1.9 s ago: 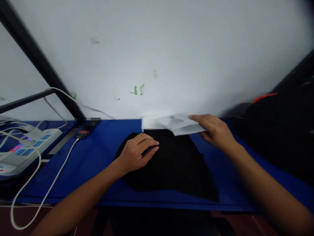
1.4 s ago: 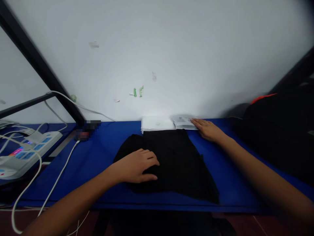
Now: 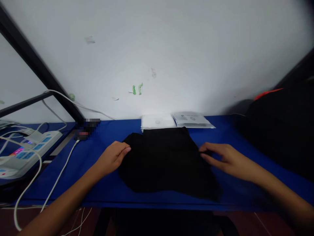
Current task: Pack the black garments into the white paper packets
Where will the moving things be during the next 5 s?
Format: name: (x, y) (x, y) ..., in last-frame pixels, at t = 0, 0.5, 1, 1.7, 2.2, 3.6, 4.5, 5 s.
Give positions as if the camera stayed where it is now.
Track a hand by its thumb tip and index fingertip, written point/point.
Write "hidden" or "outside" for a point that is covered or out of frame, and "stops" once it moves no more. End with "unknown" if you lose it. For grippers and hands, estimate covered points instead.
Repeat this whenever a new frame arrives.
black garment: (164, 161) (165, 142) (168, 145) (159, 148) (159, 149) (163, 147) (161, 145) (170, 149)
left hand: (129, 148)/(130, 152) (147, 136)/(145, 131) (145, 152)/(147, 152) (127, 141)/(127, 140) (129, 155)/(126, 157) (143, 147)/(143, 136) (131, 138)/(130, 137) (158, 155)/(160, 148)
right hand: (202, 155)/(198, 156) (183, 132)/(179, 129) (199, 145)/(194, 144) (185, 161)/(182, 159) (187, 161)/(182, 158) (187, 167)/(178, 156) (188, 165)/(180, 154) (188, 162)/(179, 156)

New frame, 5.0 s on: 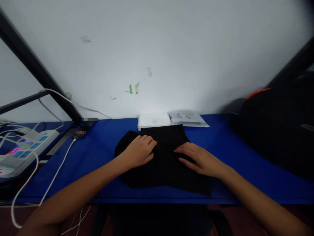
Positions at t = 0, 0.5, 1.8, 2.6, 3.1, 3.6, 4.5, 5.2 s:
white printed packet: (154, 120) (154, 120) (158, 122) (140, 133) (141, 136) (145, 134) (149, 134) (153, 131)
black garment: (164, 147) (161, 142) (157, 139) (153, 141) hidden hidden hidden hidden
left hand: (153, 153)/(155, 146) (159, 148)/(162, 141) (149, 137)/(152, 138) (142, 148)/(152, 140) (145, 153)/(159, 137) (144, 150)/(159, 135) (151, 147)/(156, 134) (153, 146)/(156, 136)
right hand: (181, 159)/(173, 153) (170, 148)/(159, 142) (172, 152)/(161, 147) (172, 153)/(154, 145) (162, 147)/(154, 140) (161, 149)/(151, 141) (161, 147)/(152, 139) (165, 145)/(160, 138)

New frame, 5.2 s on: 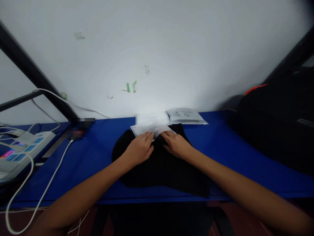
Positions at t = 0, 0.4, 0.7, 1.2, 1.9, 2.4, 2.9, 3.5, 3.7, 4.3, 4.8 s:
white printed packet: (152, 130) (150, 131) (148, 129) (145, 133) (146, 131) (146, 132) (150, 129) (155, 134) (157, 135) stops
left hand: (152, 145)/(155, 135) (152, 142)/(151, 138) (148, 141)/(151, 137) (152, 145)/(156, 133) (147, 145)/(154, 133) (150, 142)/(156, 134) (160, 142)/(165, 137) (159, 146)/(166, 140) (159, 149)/(169, 142) (150, 145)/(153, 146) (148, 145)/(154, 145)
right hand: (164, 144)/(159, 136) (166, 142)/(152, 136) (161, 145)/(151, 133) (158, 145)/(151, 139) (157, 146)/(148, 138) (158, 146)/(149, 138) (158, 146)/(153, 143) (158, 148)/(151, 139) (159, 148)/(153, 139) (159, 146)/(156, 142) (159, 145)/(154, 144)

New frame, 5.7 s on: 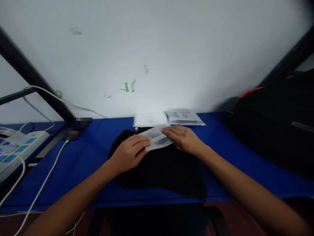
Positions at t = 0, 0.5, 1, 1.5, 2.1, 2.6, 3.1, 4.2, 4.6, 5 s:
white printed packet: (157, 137) (182, 115) (185, 114) stops
black garment: (158, 162) (158, 162) (158, 162) (157, 163) (157, 158) (158, 140) (156, 149) (150, 150) (147, 146) (156, 148)
left hand: (149, 150)/(153, 144) (133, 188)/(141, 165) (131, 183)/(140, 170) (127, 199)/(130, 187) (127, 147)/(126, 148) (139, 134)/(139, 132) (128, 146)/(127, 138) (121, 160)/(116, 152) (111, 141)/(105, 137) (136, 141)/(136, 132)
right hand: (173, 138)/(161, 132) (192, 122)/(182, 114) (177, 175)/(168, 159) (201, 188)/(192, 182) (189, 144)/(185, 142) (180, 129)/(175, 128) (189, 164)/(185, 160) (179, 158)/(176, 157) (179, 164)/(173, 156) (178, 166)/(170, 157)

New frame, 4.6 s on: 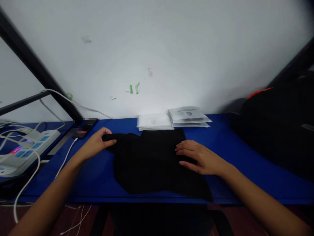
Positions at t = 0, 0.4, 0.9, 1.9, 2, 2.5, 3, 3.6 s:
black garment: (150, 146) (158, 147) (156, 147) (165, 149) (165, 149) (164, 146) (161, 135) (163, 141)
left hand: (116, 140)/(111, 137) (139, 141)/(140, 132) (133, 144)/(129, 141) (156, 164)/(155, 151) (155, 161)/(154, 151) (150, 154)/(153, 148) (154, 126)/(154, 127) (146, 128)/(150, 128)
right hand: (182, 163)/(176, 156) (180, 166)/(173, 157) (180, 165)/(173, 157) (181, 162)/(175, 152) (181, 161)/(175, 152) (178, 156)/(170, 147) (173, 142)/(164, 137) (177, 152)/(161, 139)

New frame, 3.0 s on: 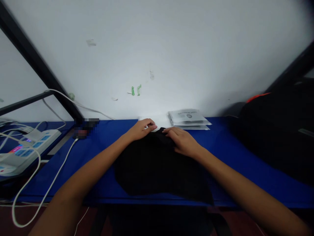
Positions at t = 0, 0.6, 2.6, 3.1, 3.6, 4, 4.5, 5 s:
white printed packet: (156, 122) (155, 123) (164, 140) (161, 141) (163, 140) (160, 135) (176, 126) (187, 115)
black garment: (161, 136) (164, 143) hidden (163, 144) hidden hidden hidden hidden
left hand: (155, 127)/(155, 128) (147, 129)/(150, 130) (159, 161)/(172, 147) (153, 148)/(155, 150) (150, 145)/(150, 150) (143, 138)/(142, 143) (154, 151)/(150, 141) (162, 181)/(163, 152)
right hand: (173, 143)/(164, 138) (178, 153)/(161, 140) (158, 155)/(151, 148) (160, 150)/(159, 143) (163, 146)/(161, 147) (182, 131)/(178, 129) (187, 128)/(177, 119) (191, 123)/(185, 113)

